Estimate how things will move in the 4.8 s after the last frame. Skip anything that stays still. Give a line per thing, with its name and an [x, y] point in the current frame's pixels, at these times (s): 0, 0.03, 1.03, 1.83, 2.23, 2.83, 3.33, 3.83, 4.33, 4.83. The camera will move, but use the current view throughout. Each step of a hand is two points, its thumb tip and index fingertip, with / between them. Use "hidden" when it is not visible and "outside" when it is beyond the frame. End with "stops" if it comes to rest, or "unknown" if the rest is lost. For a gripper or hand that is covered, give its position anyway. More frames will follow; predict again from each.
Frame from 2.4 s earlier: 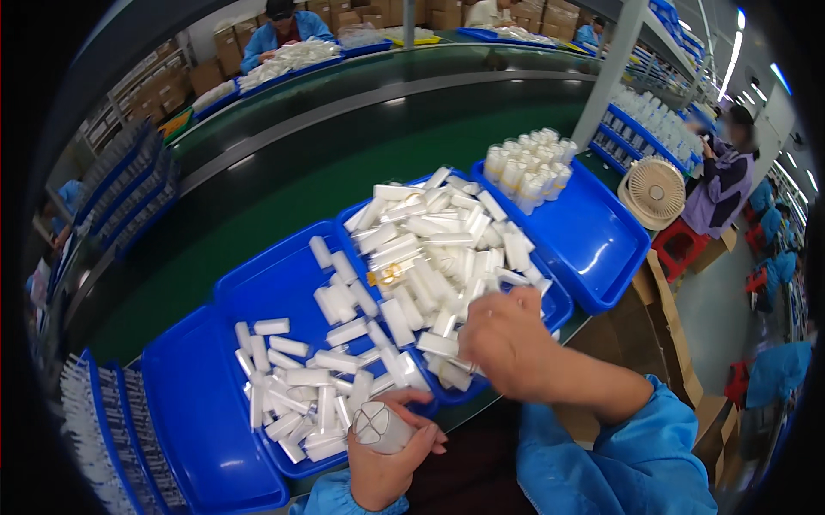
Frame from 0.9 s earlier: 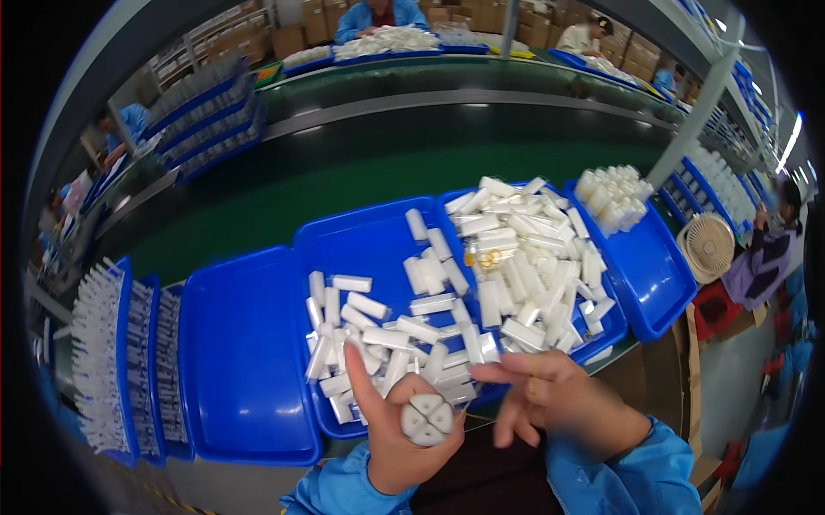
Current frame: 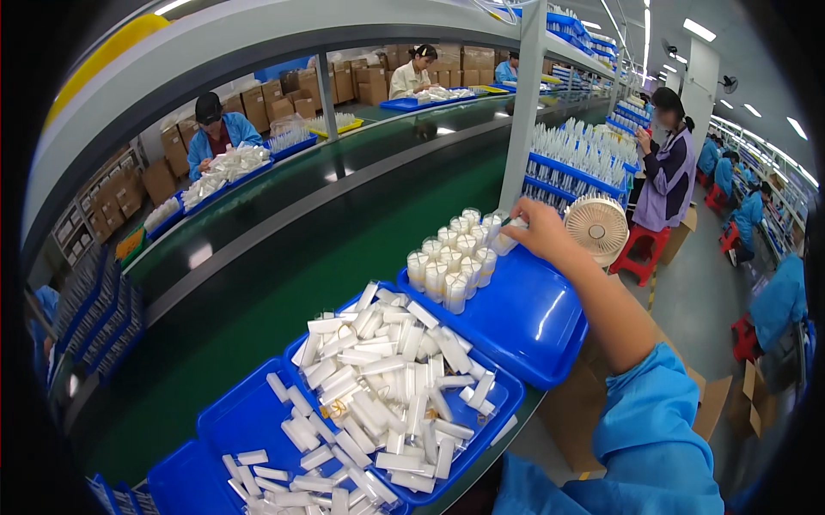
left hand: outside outside [209, 490]/[186, 472] [209, 490]/[185, 473] [177, 490]/[171, 473] outside/[291, 495] unknown

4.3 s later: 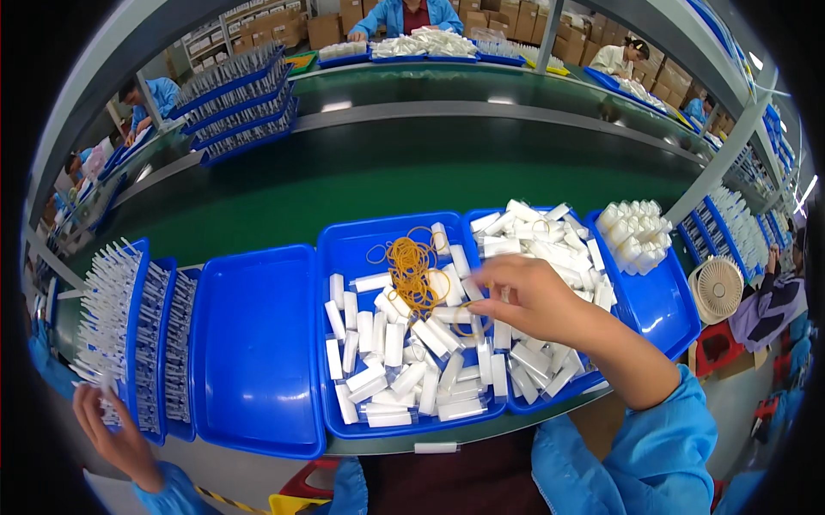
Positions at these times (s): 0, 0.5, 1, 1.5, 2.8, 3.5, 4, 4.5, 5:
round plastic base with four prongs: [103, 393] [321, 387] [368, 398] [427, 433] [364, 433] [417, 439] [429, 433] [411, 451] [347, 430]
white plastic tube: [436, 447] [422, 456] [470, 361] [460, 370] [346, 392] [409, 414] [426, 407] hidden hidden
white plastic tube: hidden hidden hidden hidden hidden [452, 333] [453, 360] [432, 425] [353, 393]
left hand: [106, 395]/[99, 391] [326, 405]/[323, 394] [373, 410]/[357, 389] [419, 441]/[422, 434] [381, 434]/[357, 425] [418, 443]/[420, 435] [434, 437]/[438, 428] [418, 451]/[407, 441] [356, 432]/[342, 423]
right hand: [482, 310]/[478, 282] [459, 453]/[438, 443] [486, 364]/[489, 338] [475, 365]/[463, 329] [422, 365]/[417, 334] [457, 331]/[444, 316] [453, 352]/[449, 342] [430, 412]/[429, 406] [375, 339]/[364, 324]

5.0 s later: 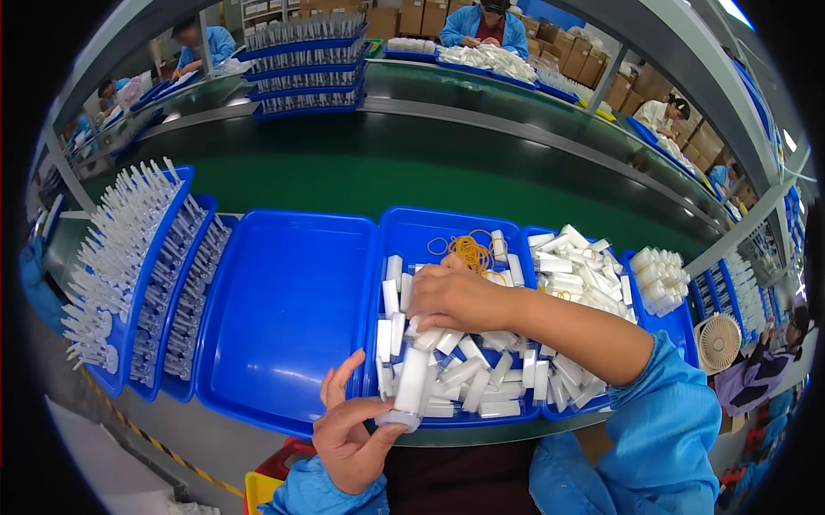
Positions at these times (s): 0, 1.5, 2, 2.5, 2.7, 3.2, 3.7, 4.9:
round plastic base with four prongs: [398, 418] [461, 434] [444, 435] [420, 415] [435, 415] [464, 424] [483, 440] [472, 465]
white plastic tube: [412, 380] [492, 406] hidden hidden hidden hidden hidden hidden
white plastic tube: [418, 323] [507, 352] [471, 409] [428, 377] [451, 379] [487, 396] [502, 416] hidden
white plastic tube: [432, 273] [432, 273] [432, 273] [438, 299] [441, 310] [491, 340] [515, 374] [491, 447]
left hand: [408, 421]/[395, 411] [462, 435]/[470, 432] [448, 434]/[434, 415] [424, 422]/[420, 409] [437, 424]/[440, 411] [464, 431]/[469, 419] [470, 447]/[487, 445] [471, 490]/[438, 376]
right hand: [424, 330]/[414, 313] [486, 377]/[488, 365] [455, 426]/[430, 399] [419, 276]/[406, 250] [439, 298]/[417, 271] [496, 314]/[463, 300] [518, 348]/[512, 355] [499, 449]/[490, 435]

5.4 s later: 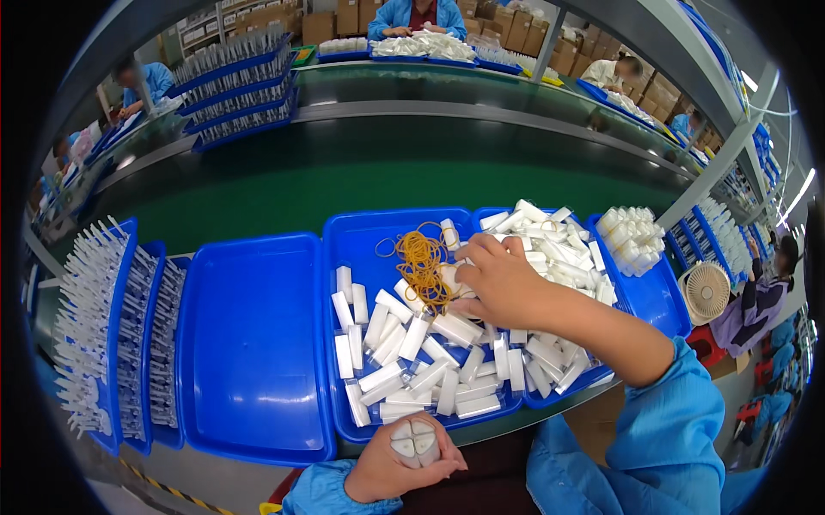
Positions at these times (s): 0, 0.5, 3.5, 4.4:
right hand: [455, 313]/[454, 286] [473, 388]/[484, 384] [662, 238]/[667, 236] [372, 293]/[361, 290]

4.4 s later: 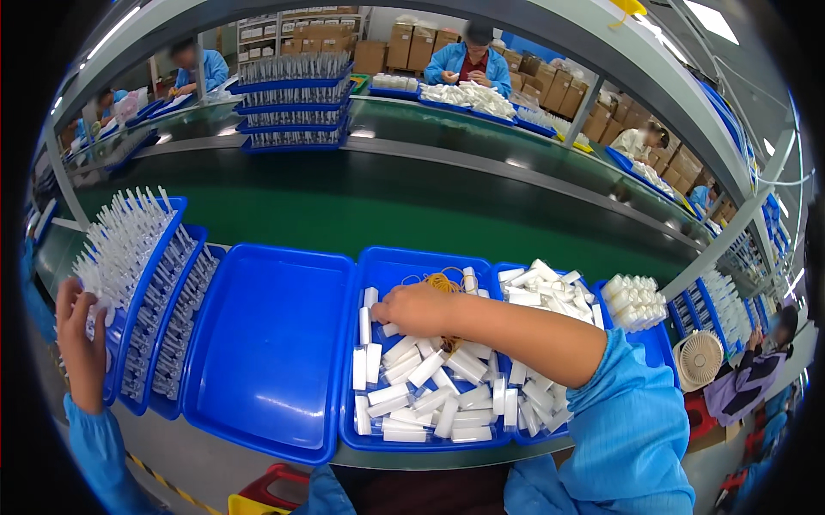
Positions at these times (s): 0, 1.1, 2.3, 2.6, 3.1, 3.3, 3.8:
round plastic base with four prongs: [99, 313] [450, 458] [414, 484] [384, 470] [390, 454] [416, 453] [434, 448]
white plastic tube: hidden [500, 401] [455, 450] [399, 444] [408, 425] [440, 426] [455, 420]
white plastic tube: hidden hidden hidden hidden [413, 336] [438, 361] [447, 370]
left hand: [94, 316]/[87, 304] [444, 466]/[449, 461] [419, 487]/[413, 478] [388, 475]/[373, 461] [396, 462]/[392, 451] [420, 463]/[423, 451] [437, 456]/[444, 444]
right hand: [396, 320]/[387, 315] [499, 409]/[491, 384] [450, 457]/[449, 445] [404, 423]/[402, 405] [408, 351]/[399, 329] [416, 347]/[414, 335] [424, 332]/[429, 350]

